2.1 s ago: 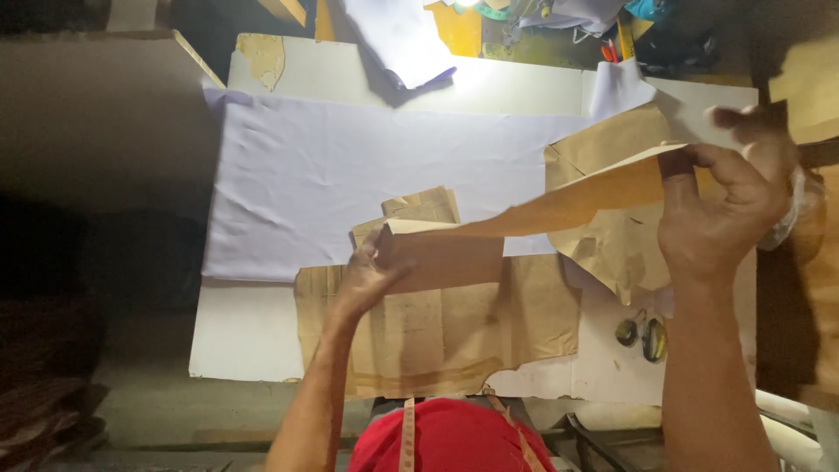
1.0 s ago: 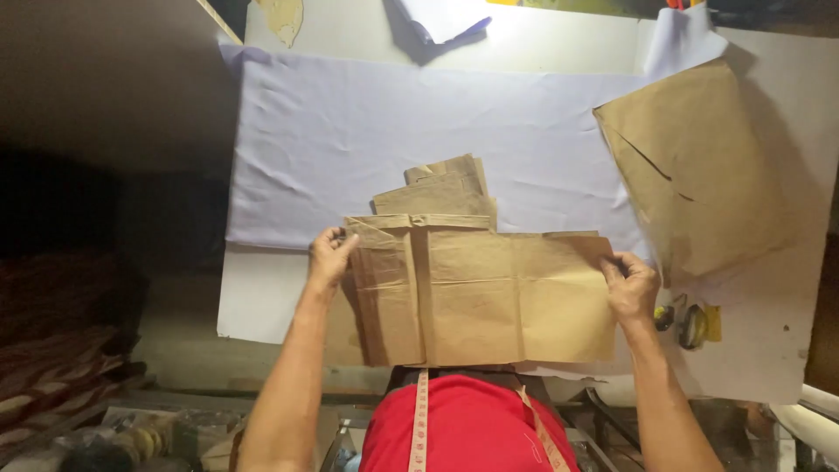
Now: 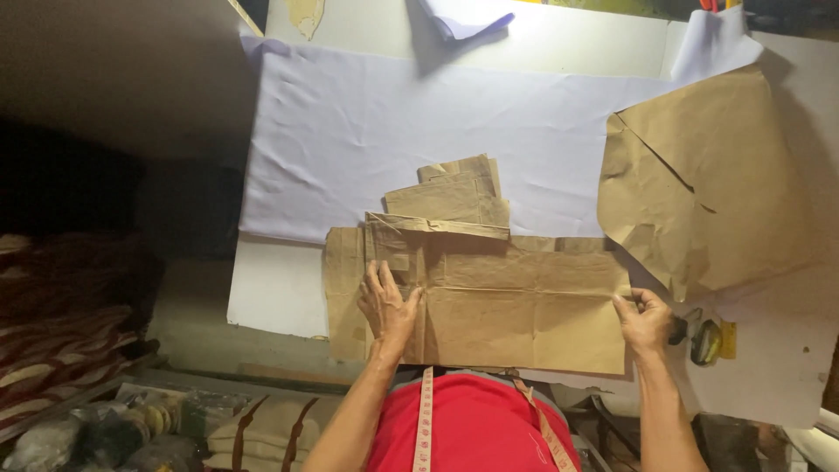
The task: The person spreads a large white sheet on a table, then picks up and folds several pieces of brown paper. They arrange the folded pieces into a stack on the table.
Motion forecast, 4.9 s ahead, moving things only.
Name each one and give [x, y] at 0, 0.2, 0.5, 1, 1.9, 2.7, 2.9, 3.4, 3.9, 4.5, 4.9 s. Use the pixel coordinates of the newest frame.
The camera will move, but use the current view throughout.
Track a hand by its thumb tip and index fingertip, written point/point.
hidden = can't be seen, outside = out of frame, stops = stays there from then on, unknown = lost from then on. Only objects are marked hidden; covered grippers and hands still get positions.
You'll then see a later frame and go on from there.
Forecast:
plain brown paper pattern piece: [496, 296] [495, 295] [496, 295] [497, 295] [477, 299] [474, 302] [472, 296] [480, 293] [468, 291] stops
left hand: [418, 291]/[383, 263] [412, 287]/[382, 262] [412, 290]/[385, 262] [396, 287]/[383, 261] [358, 292]/[344, 293] [338, 300]/[334, 303] [345, 298]/[325, 277] [407, 281]/[403, 253] [388, 265]/[377, 238] [391, 257]/[382, 234] [389, 254]/[382, 222]
right hand: [615, 296]/[624, 291] [612, 295]/[623, 290] [614, 296]/[622, 291] [613, 293]/[621, 289] [620, 295]/[625, 292] [621, 291]/[628, 288] [615, 292]/[640, 274] [460, 292]/[456, 267] [456, 277]/[450, 236] [419, 287]/[414, 254] [419, 286]/[426, 233]

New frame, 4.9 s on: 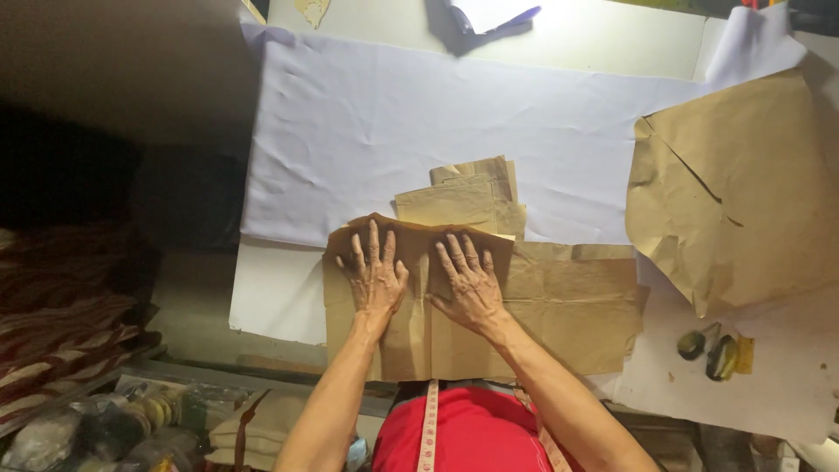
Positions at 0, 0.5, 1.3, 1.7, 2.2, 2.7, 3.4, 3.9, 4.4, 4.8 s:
plain brown paper pattern piece: [482, 307] [472, 300] [471, 306] [470, 308] [482, 309] [498, 349] outside [517, 447] [523, 269] [500, 288]
left hand: [398, 266]/[391, 232] [381, 244]/[365, 212] [370, 258]/[347, 224] [385, 387]/[402, 340] [358, 363]/[377, 345] [342, 421]/[357, 418] outside [307, 455]/[303, 468] [269, 255]/[287, 271] [356, 346]/[364, 325]
right hand: [430, 299]/[438, 245] [446, 277]/[457, 228] [541, 343]/[568, 301] [553, 383]/[577, 331] [556, 389]/[582, 334] [660, 405]/[647, 378] outside [738, 449]/[719, 456] [811, 333]/[822, 332] [673, 353]/[645, 328]

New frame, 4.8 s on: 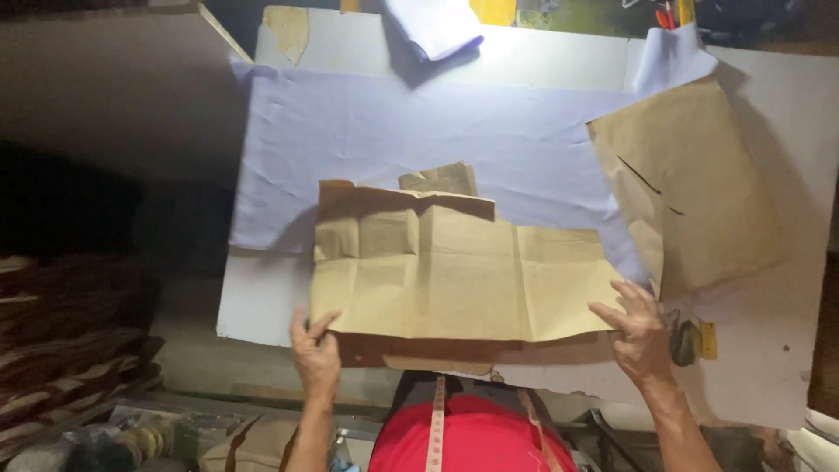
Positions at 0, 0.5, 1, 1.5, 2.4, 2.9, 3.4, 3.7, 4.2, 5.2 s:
plain brown paper pattern piece: [459, 273] [455, 272] [460, 277] [461, 275] [478, 276] [475, 273] [471, 292] [470, 297] [459, 297] [456, 277]
left hand: [329, 332]/[335, 311] [318, 295]/[312, 297] [327, 274]/[326, 271] [325, 268]/[326, 266] [434, 279]/[422, 264] [433, 253]/[419, 242] [426, 249]/[417, 241] [468, 229]/[468, 219] [467, 226]/[482, 206] [443, 280]/[432, 277]
right hand: [623, 326]/[594, 304] [483, 269]/[486, 238] [368, 242]/[366, 197] [401, 238]/[418, 197] [527, 270]/[537, 264] [507, 219]/[515, 189] [497, 217]/[490, 220] [484, 219]/[478, 219] [458, 219]/[457, 218] [436, 317]/[472, 281]

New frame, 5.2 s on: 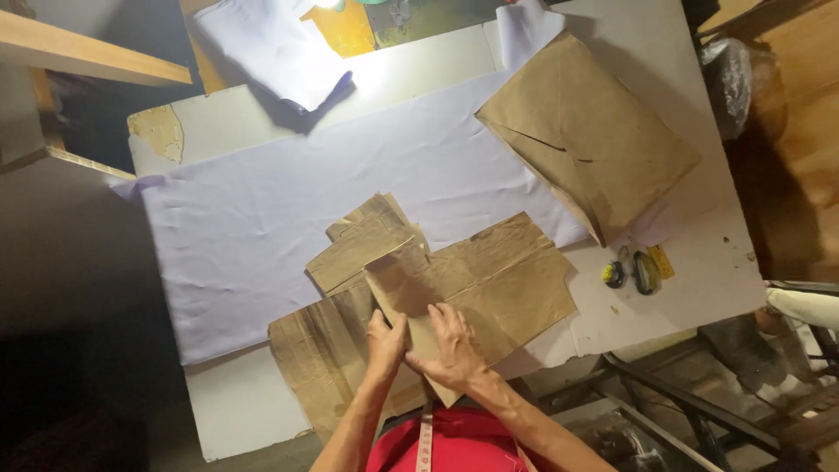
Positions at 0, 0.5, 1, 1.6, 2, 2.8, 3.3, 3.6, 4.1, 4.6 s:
plain brown paper pattern piece: [413, 308] [481, 293] [510, 280] [557, 288] [622, 298] [608, 270] [601, 285] [580, 289] [573, 241] [548, 230]
large brown envelope: [586, 136] [586, 136] [586, 136] [586, 136] [586, 136] [515, 185] [511, 182] [538, 176] [542, 186] [555, 180]
left hand: [402, 316]/[393, 316] [430, 300]/[426, 297] [503, 289]/[480, 286] [561, 273]/[546, 255] [543, 169]/[564, 158] [533, 240]/[552, 215] [497, 197]/[500, 188] [533, 195]/[533, 195] [530, 216]/[540, 191] [555, 199]/[554, 184]
right hand: [406, 358]/[429, 306] [511, 314]/[504, 302] [543, 295]/[556, 271] [581, 293]/[554, 278] [651, 307]/[638, 290] [643, 266]/[634, 251] [630, 284]/[615, 270] [603, 279]/[591, 272] [616, 240]/[597, 238] [564, 217]/[552, 219]

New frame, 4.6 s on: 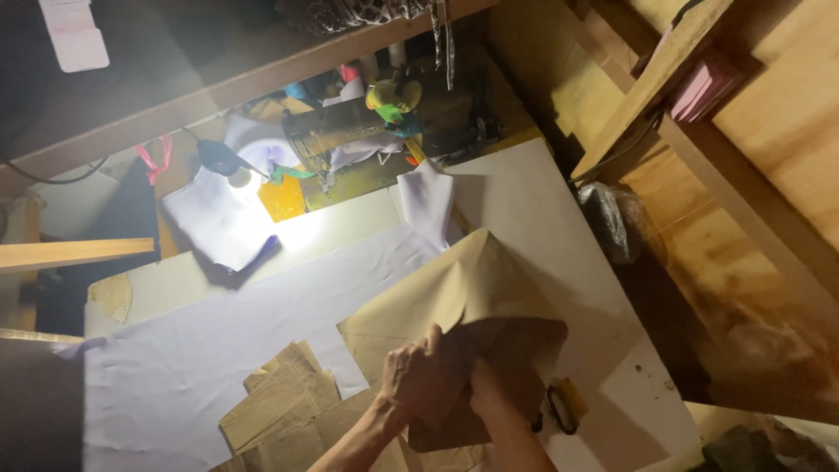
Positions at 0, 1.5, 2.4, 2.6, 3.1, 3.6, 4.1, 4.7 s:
brown paper pattern with handwriting and tape: [334, 443] outside outside outside [411, 441] stops
stack of folded brown papers: [281, 396] [281, 396] [271, 404] [274, 406] [310, 349] [351, 460] [540, 393] [555, 293]
large brown envelope: [456, 321] [487, 212] [487, 212] [487, 212] [487, 212] [487, 212] [487, 212] [499, 194]
left hand: [433, 351]/[432, 336] outside outside outside outside [302, 467]/[315, 448] [425, 328]/[416, 308] [464, 237]/[464, 232]
right hand: [465, 360]/[457, 361] [371, 435]/[361, 386] [284, 432]/[324, 396] [289, 434]/[305, 418] [322, 358]/[339, 356] outside/[366, 442] [565, 401]/[566, 388] [578, 292]/[588, 301]

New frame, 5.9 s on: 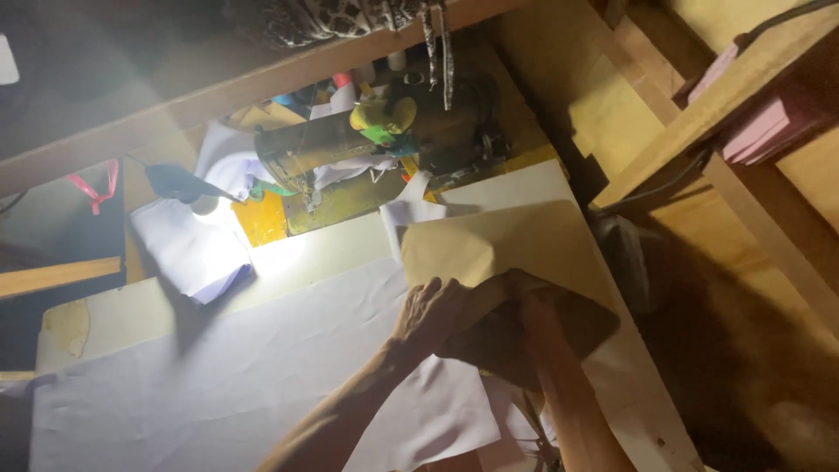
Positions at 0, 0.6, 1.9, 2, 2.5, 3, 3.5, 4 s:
brown paper pattern with handwriting and tape: [403, 467] [403, 467] [216, 442] [158, 419] [305, 461] [324, 436] [283, 453] [281, 453]
stack of folded brown papers: [505, 308] [478, 279] stops
large brown envelope: [509, 275] [461, 264] stops
large lavender-white fabric sheet: [256, 393] [256, 393] [256, 393] [256, 393] [256, 393] [251, 385] [224, 394] [221, 392]
left hand: [458, 303]/[458, 300] [267, 442]/[252, 418] outside outside outside outside/[189, 468] outside outside
right hand: [500, 273]/[532, 280] [490, 469]/[500, 451] [426, 395]/[422, 384] [432, 412]/[432, 403] [471, 435]/[455, 431] [475, 420]/[498, 404] [465, 434]/[474, 425] [426, 462]/[448, 445]

